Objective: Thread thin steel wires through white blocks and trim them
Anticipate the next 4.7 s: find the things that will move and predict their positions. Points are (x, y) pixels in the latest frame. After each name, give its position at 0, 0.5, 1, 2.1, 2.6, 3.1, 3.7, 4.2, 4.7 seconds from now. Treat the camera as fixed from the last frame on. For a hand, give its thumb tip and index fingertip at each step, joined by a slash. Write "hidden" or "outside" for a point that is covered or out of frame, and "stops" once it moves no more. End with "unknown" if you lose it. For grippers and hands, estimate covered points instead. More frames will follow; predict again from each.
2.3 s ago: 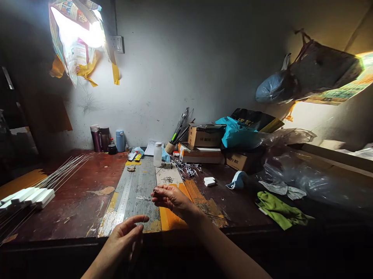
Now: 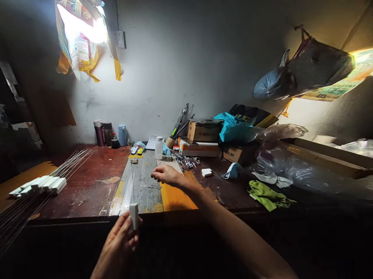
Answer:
white block threaded on thin steel wire: (134, 215) (117, 224) (121, 243) hidden hidden (133, 248) (134, 247) (134, 248) (115, 232)
flat steel cutting blade: (149, 186) (150, 185) (160, 189) (153, 200) (150, 208) (144, 219) (140, 224) (136, 229) hidden
left hand: (136, 217)/(134, 211) (115, 226)/(119, 218) (115, 247)/(122, 237) unknown
right hand: (151, 176)/(152, 181) (154, 184)/(156, 183) (167, 196)/(165, 197) (163, 206)/(160, 204) (163, 218)/(157, 215) (159, 226)/(152, 222) (155, 233)/(147, 231) (152, 237)/(145, 239) (156, 227)/(150, 220)

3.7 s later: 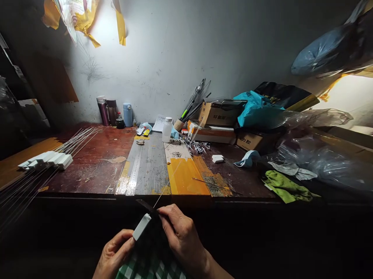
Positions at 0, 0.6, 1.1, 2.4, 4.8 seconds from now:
white block threaded on thin steel wire: (142, 226) (141, 227) (122, 211) (148, 227) hidden
flat steel cutting blade: (147, 207) (143, 211) hidden (164, 166) (164, 166)
left hand: (136, 237)/(140, 237) (137, 236)/(140, 235) (125, 213)/(130, 213) (143, 220)/(150, 222) unknown
right hand: (164, 216)/(156, 214) (161, 220)/(153, 221) (165, 211)/(158, 204) (216, 195)/(204, 188) (143, 174)/(141, 173)

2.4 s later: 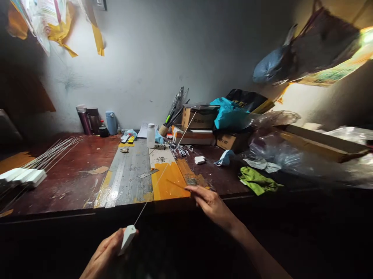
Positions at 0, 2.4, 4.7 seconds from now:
thin dark needle tool: (178, 186) (187, 182) (187, 182)
right hand: (193, 196)/(183, 190) (123, 183)/(121, 182) unknown

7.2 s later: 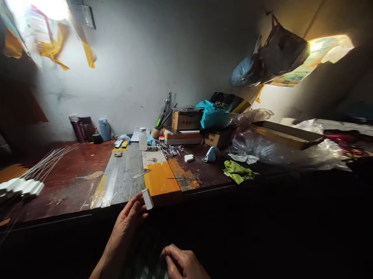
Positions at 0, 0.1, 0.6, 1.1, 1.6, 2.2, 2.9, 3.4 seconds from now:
white block threaded on thin steel wire: (147, 199) (150, 195) (181, 218) (180, 206) (180, 205) (181, 204) (177, 205) (184, 210)
left hand: (138, 200)/(141, 195) (150, 193)/(152, 190) (183, 212)/(183, 217) (182, 199)/(182, 205) (183, 199)/(182, 207) (184, 198)/(182, 207) (181, 201)/(181, 208) (186, 203)/(185, 210)

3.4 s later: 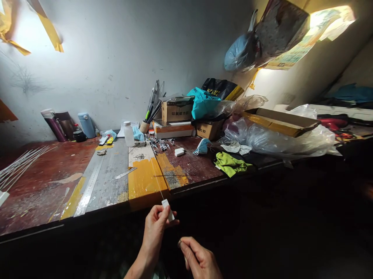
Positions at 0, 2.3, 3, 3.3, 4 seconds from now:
right hand: (180, 240)/(177, 249) (180, 246)/(176, 256) (170, 226)/(169, 231) (170, 226)/(167, 230) (179, 244)/(175, 254)

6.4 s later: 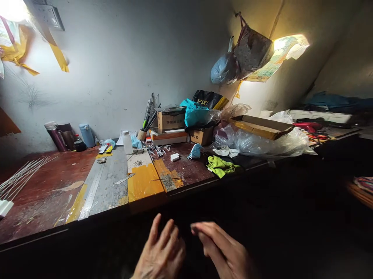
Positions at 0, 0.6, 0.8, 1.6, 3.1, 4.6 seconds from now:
white block threaded on thin steel wire: (163, 210) (171, 223) (164, 214) (158, 204) (143, 212) (145, 208)
left hand: (184, 248)/(184, 241) (169, 224)/(173, 216) (168, 214)/(170, 218) (161, 203)/(163, 208) (145, 209)/(147, 215) (149, 206)/(150, 212)
right hand: (194, 228)/(182, 220) (160, 188)/(158, 192) (157, 181)/(155, 184) (158, 168)/(159, 167) (152, 234)/(152, 246) (154, 228)/(153, 239)

